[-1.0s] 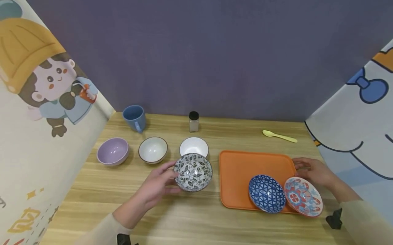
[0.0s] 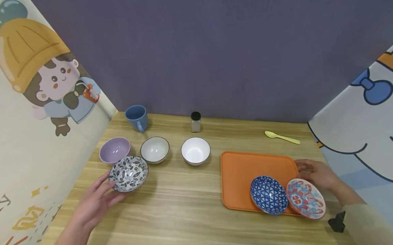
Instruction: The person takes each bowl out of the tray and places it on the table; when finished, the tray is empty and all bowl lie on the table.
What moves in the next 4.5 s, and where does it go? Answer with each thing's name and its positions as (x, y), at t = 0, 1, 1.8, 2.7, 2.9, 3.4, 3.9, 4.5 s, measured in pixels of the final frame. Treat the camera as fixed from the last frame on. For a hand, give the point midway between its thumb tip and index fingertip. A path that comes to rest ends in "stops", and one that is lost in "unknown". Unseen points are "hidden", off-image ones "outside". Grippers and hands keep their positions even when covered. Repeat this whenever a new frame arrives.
black and white floral bowl: (129, 174) (108, 183) stops
left hand: (112, 178) (91, 190) (90, 191) (96, 172) (126, 168) (197, 172) (235, 177) (253, 184)

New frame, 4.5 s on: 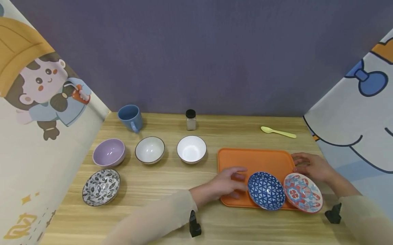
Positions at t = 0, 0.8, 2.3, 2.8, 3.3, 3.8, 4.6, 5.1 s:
blue triangle-patterned bowl: (266, 191) (266, 191) (251, 187) (209, 174) (177, 180) (158, 185) (153, 186) (152, 186)
left hand: (251, 181) (258, 186) (240, 182) (197, 172) (164, 180) (144, 188) (139, 190) (139, 189)

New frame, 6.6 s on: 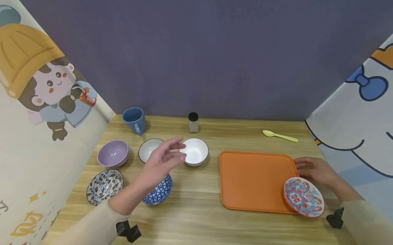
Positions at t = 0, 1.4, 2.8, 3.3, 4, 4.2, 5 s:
red and light blue patterned bowl: (304, 197) (304, 197) (304, 197) (304, 197) (307, 196) (306, 197) (263, 177)
left hand: (185, 149) (278, 179) (294, 190) (294, 189) (295, 187) (294, 186) (250, 170)

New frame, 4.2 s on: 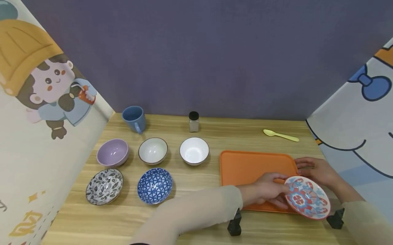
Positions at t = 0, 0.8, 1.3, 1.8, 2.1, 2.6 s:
red and light blue patterned bowl: (307, 197) (265, 178) (232, 177) (208, 184) (205, 184) (206, 188)
left hand: (296, 186) (252, 170) (219, 170) (195, 180) (192, 183) (193, 186)

